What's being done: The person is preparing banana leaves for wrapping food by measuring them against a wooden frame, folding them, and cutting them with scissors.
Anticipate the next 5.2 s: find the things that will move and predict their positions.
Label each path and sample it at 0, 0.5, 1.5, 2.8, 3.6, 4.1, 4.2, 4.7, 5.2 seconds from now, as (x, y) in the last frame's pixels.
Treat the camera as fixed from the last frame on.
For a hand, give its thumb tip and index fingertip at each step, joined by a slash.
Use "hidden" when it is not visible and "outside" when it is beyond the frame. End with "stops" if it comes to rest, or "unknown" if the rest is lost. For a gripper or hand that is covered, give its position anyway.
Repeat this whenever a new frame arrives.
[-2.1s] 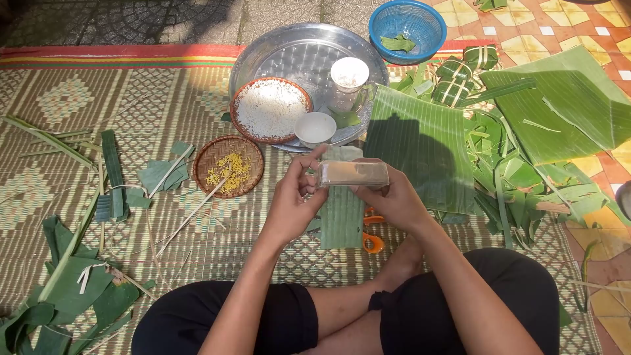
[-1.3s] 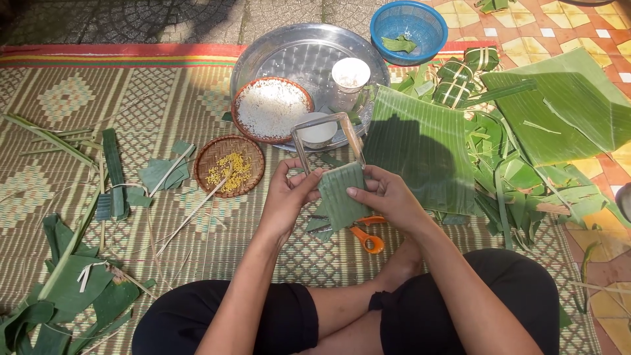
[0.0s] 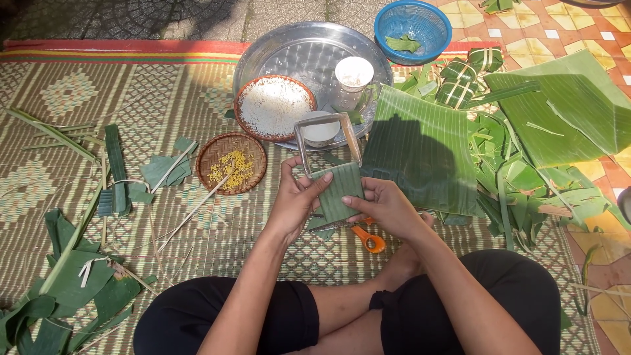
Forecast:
square mold frame: (328, 145) (328, 145) (330, 145) (319, 149) (233, 134) (261, 150) (260, 150) (312, 141) (327, 154)
short banana leaf strip: (339, 192) (340, 192) (339, 192) (336, 193) (273, 221) stops
wide banana leaf sheet: (421, 150) (421, 150) (421, 150) (421, 150) (421, 150) (416, 147) (418, 148) (406, 153) (355, 232)
left hand: (325, 177)/(304, 164) (325, 178)/(304, 160) (332, 184)/(304, 155) (313, 165)/(304, 167) (231, 148)/(227, 154) (256, 164)/(254, 159) (254, 163)/(255, 161) (355, 167)/(319, 161) (340, 197)/(314, 178)
right hand: (346, 202)/(344, 193) (344, 202)/(343, 192) (346, 206)/(344, 192) (340, 197)/(348, 204) (350, 207)/(349, 197) (452, 156)/(476, 163) (459, 149)/(466, 150) (356, 201)/(357, 200) (378, 178)/(407, 121)

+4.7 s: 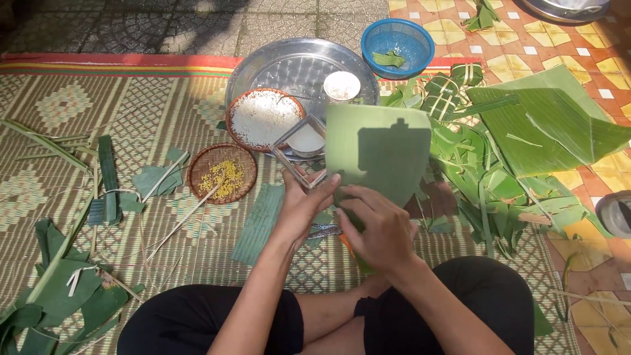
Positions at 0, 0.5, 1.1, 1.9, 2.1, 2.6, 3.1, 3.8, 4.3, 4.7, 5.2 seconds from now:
square mold frame: (301, 151) (313, 164) (298, 156) (325, 130) (330, 134) (332, 134) (328, 133) (332, 132) stops
wide banana leaf sheet: (378, 163) (331, 237) (367, 227) (344, 161) (333, 159) (333, 164) (336, 169) stops
left hand: (340, 176)/(308, 170) (326, 205)/(301, 186) (277, 161)/(248, 140) (309, 175)/(305, 134) (314, 187)/(313, 143) (315, 185)/(314, 140) (307, 178)/(309, 151) (316, 177)/(309, 142) stops
right hand: (342, 209)/(343, 208) (362, 187)/(391, 133) (377, 172)/(357, 158) (362, 150)/(349, 144) (355, 154)/(345, 145) (356, 153)/(345, 147) (361, 160)/(370, 130) (368, 149)/(375, 143) (367, 155)/(367, 146) stops

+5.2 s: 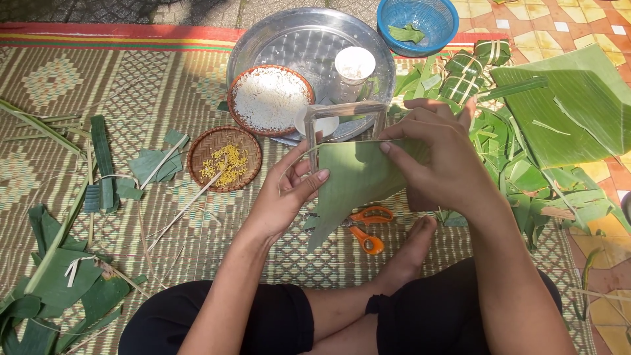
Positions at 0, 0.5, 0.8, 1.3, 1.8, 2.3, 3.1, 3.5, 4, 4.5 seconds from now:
square mold frame: (346, 128) (347, 128) (347, 130) (325, 133) (331, 226) stops
wide banana leaf sheet: (361, 177) (362, 177) (362, 177) (364, 173) (386, 183) (390, 191) (368, 194) (298, 151) (267, 146) (328, 156)
orange-handled scissors: (357, 226) (357, 226) (357, 226) (357, 226) (357, 226) (357, 226) (357, 226) (350, 232) (371, 226) (398, 240)
left hand: (325, 177)/(315, 139) (324, 179)/(310, 142) (325, 180)/(312, 142) (306, 163)/(309, 142) (257, 145)/(255, 130) (382, 159)/(379, 157) (336, 145)/(337, 147) (256, 105)/(261, 114) (230, 107)/(242, 115) (294, 128)/(297, 131)
right hand: (386, 153)/(384, 144) (386, 155)/(385, 148) (386, 157)/(384, 148) (394, 153)/(395, 142) (419, 160)/(413, 147) (408, 168)/(403, 159) (400, 149)/(417, 137) (368, 244)/(368, 216) (398, 239)/(391, 217) (413, 284)/(394, 234)

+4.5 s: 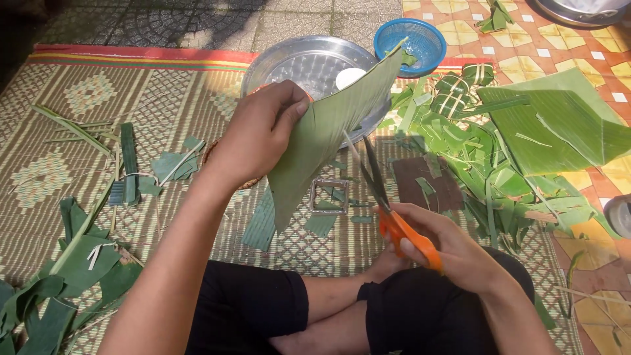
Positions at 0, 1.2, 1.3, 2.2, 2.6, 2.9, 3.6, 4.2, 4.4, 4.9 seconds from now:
wide banana leaf sheet: (325, 133) (372, 144) (371, 145) (360, 152) (358, 160) (362, 162) (323, 154) (368, 127) (384, 119) (385, 156)
orange-handled scissors: (386, 212) (353, 176) (352, 174) (350, 174) (352, 172) (353, 171) (421, 188) (422, 205) stops
left hand: (298, 109)/(301, 113) (329, 122)/(322, 117) (327, 122)/(324, 122) (325, 126)/(327, 133) (333, 139)/(331, 145) (333, 141)/(331, 147) (316, 97)/(310, 92) (323, 94)/(325, 86) (320, 87)/(322, 77) (314, 128)/(320, 120)
right hand: (399, 251)/(386, 213) (361, 202)/(349, 178) (355, 204)/(349, 176) (344, 203)/(346, 180) (348, 197)/(342, 182) (348, 200)/(344, 182) (421, 195)/(438, 194) (421, 96)/(422, 64) (492, 44)/(488, 6) (408, 98)/(412, 101)

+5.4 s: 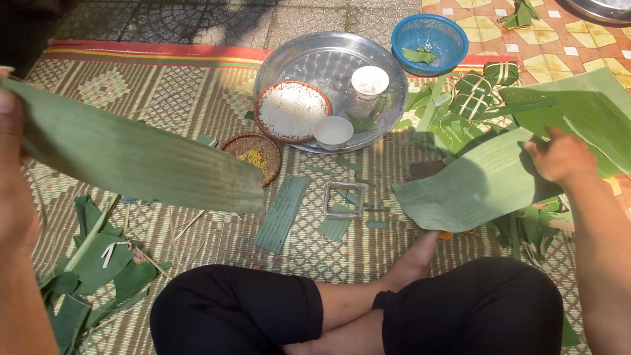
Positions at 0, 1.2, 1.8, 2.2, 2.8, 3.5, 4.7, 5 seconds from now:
wide banana leaf sheet: (478, 182) (476, 193) (482, 185) (492, 175) (467, 178) stops
long banana leaf strip: (133, 153) (348, 172) (292, 184) (266, 194) (263, 194) (264, 192) (228, 187) (240, 195)
orange-handled scissors: (449, 235) (449, 235) (449, 235) (449, 235) (442, 204) (439, 198) (337, 218) (336, 209)
left hand: outside/(14, 79) (358, 190)/(356, 176) (339, 182)/(338, 184) (333, 181)/(331, 180) (335, 185)/(331, 180) (336, 184)/(329, 176) (302, 153)/(301, 152) (315, 165)/(299, 155)
right hand: (529, 145)/(549, 132) (373, 190)/(378, 172) (407, 194)/(411, 164) (458, 170)/(454, 167) (443, 227)/(444, 221) (458, 212)/(464, 217) (339, 249)/(345, 252) (335, 235)/(338, 242)

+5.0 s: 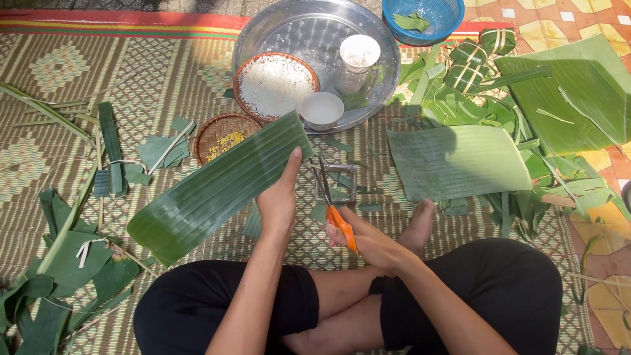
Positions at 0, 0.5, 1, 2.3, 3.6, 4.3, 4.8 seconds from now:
long banana leaf strip: (221, 189) (212, 188) (231, 186) (244, 180) (240, 179) (244, 182) (254, 181)
orange-handled scissors: (330, 207) (357, 195) (338, 198) (342, 192) stops
left hand: (301, 152)/(282, 142) (281, 144)/(277, 141) (320, 157)/(302, 152) (329, 167)/(317, 161) (328, 167)/(318, 168) (336, 173)/(327, 178) (333, 174)/(326, 180)
right hand: (325, 225)/(328, 231) (342, 206)/(346, 223) (330, 214)/(338, 224) (335, 208)/(341, 218) (329, 212)/(336, 224) (331, 204)/(338, 219) (330, 207)/(337, 221)

